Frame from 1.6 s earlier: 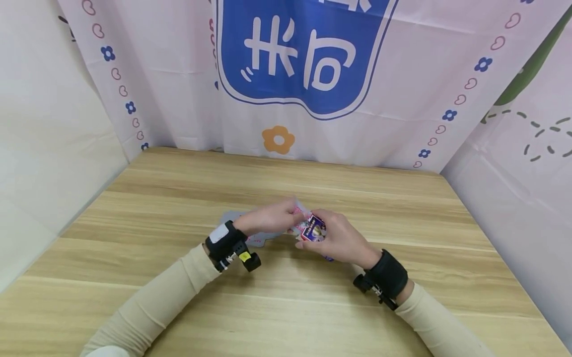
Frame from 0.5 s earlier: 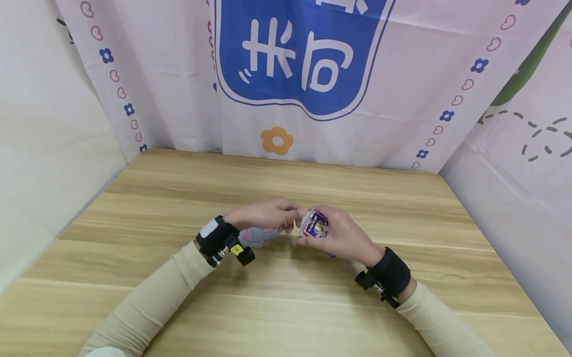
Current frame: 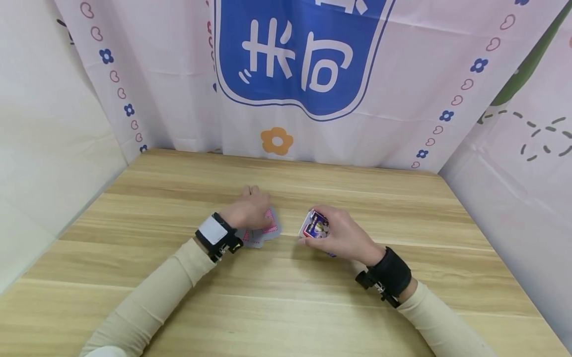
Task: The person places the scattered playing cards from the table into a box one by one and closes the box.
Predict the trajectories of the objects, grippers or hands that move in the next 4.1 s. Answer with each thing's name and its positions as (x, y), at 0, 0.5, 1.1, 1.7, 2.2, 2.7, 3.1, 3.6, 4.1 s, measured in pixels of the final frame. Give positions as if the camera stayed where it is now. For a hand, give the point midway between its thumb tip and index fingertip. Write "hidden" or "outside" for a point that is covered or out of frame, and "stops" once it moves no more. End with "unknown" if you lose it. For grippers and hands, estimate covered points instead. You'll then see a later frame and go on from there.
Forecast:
pink-backed playing card: (269, 221) (268, 220) (286, 211) (300, 213) (304, 217) (307, 220) hidden hidden hidden
pink-backed playing card: hidden hidden (267, 224) (267, 224) (267, 224) (267, 224) (267, 224) (266, 220) (285, 216)
left hand: (263, 214) (261, 215) (282, 205) (290, 211) (290, 212) (292, 229) (266, 213) (256, 217) (281, 212)

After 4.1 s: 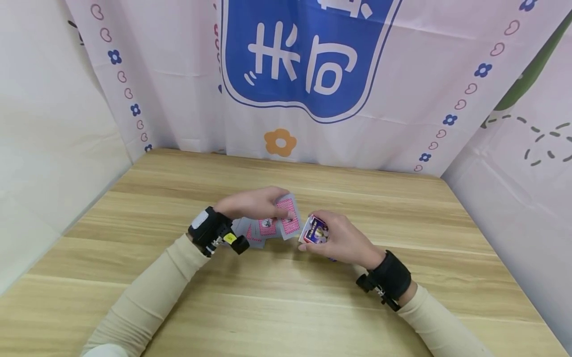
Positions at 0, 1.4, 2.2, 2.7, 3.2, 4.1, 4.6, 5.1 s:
blue playing card box: (317, 233) (320, 230) (309, 241) (294, 212) (300, 206) (302, 211) (301, 213) (298, 215)
pink-backed playing card: (289, 216) (302, 210) (295, 233) (281, 208) (291, 201) (292, 208) (292, 209) hidden
pink-backed playing card: (267, 225) (267, 225) (267, 225) (267, 225) (268, 224) (261, 229) (261, 212) (263, 202)
left hand: (284, 212) (294, 205) (287, 239) (265, 219) (257, 219) (252, 226) (256, 214) (256, 203)
right hand: (296, 237) (297, 233) (285, 246) (272, 217) (282, 211) (283, 216) (282, 218) (280, 221)

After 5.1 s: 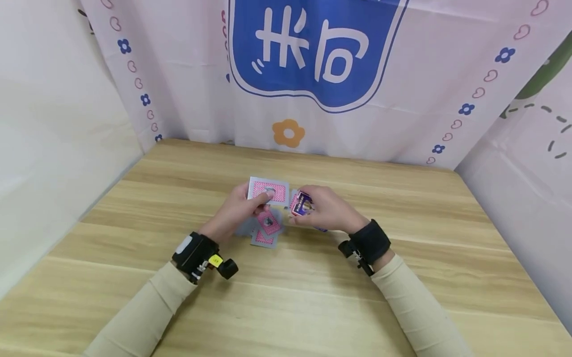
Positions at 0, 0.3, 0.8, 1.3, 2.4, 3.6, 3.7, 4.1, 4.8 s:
pink-backed playing card: (269, 192) (271, 196) (285, 203) (296, 191) hidden hidden hidden hidden hidden
pink-backed playing card: (269, 221) (269, 221) (269, 221) (269, 221) (269, 219) (273, 181) (274, 182) (278, 188) (295, 189)
left hand: (263, 194) (265, 197) (279, 208) (280, 198) (261, 217) (270, 176) (271, 178) (269, 176) (275, 189)
right hand: (286, 212) (284, 212) (281, 213) (284, 203) (287, 198) (286, 203) (286, 203) (284, 206) (289, 199)

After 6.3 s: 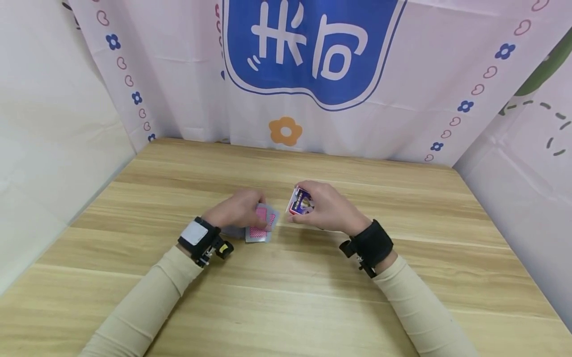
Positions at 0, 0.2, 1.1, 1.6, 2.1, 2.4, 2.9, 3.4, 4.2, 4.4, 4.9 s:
pink-backed playing card: (258, 223) (260, 216) (276, 189) (291, 196) hidden hidden hidden hidden hidden hidden hidden
pink-backed playing card: hidden hidden (266, 222) (266, 222) (266, 222) (266, 222) (262, 223) (270, 207) (273, 187) (276, 188) (279, 189)
left hand: (258, 220) (262, 210) (268, 182) (280, 193) (281, 199) (270, 204) (258, 215) (266, 195) (268, 181) (270, 181) (274, 183)

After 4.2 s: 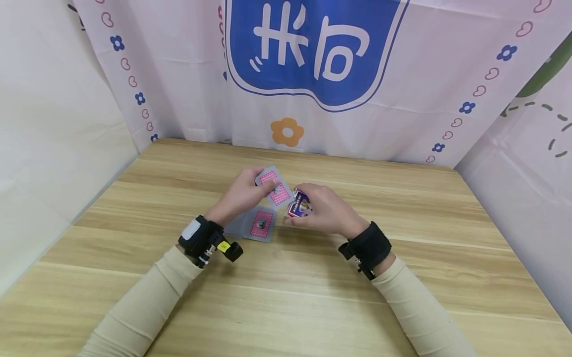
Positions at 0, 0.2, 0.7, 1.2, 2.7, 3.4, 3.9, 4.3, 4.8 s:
pink-backed playing card: (274, 187) (277, 188) (281, 189) (281, 189) (296, 195) hidden hidden hidden hidden
pink-backed playing card: (261, 225) (261, 225) (261, 225) (261, 225) (261, 225) (263, 225) (267, 224) (276, 191) (277, 192)
left hand: (269, 182) (272, 181) (275, 183) (275, 183) (283, 199) (266, 216) (267, 217) (269, 182) (271, 183)

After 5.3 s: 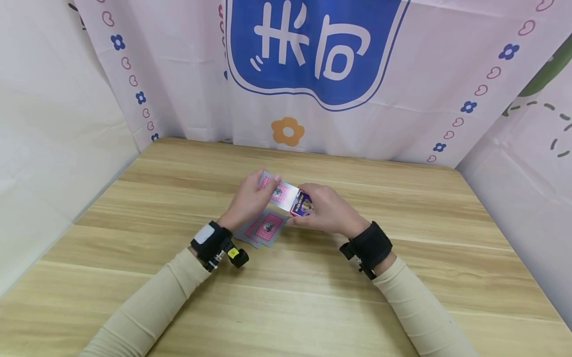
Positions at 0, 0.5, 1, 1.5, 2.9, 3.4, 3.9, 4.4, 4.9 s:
pink-backed playing card: (268, 228) (268, 228) (268, 228) (268, 228) (275, 217) (276, 190) (275, 190) (277, 194) (282, 194)
left hand: (271, 181) (275, 185) (275, 183) (285, 193) (275, 209) (273, 181) stops

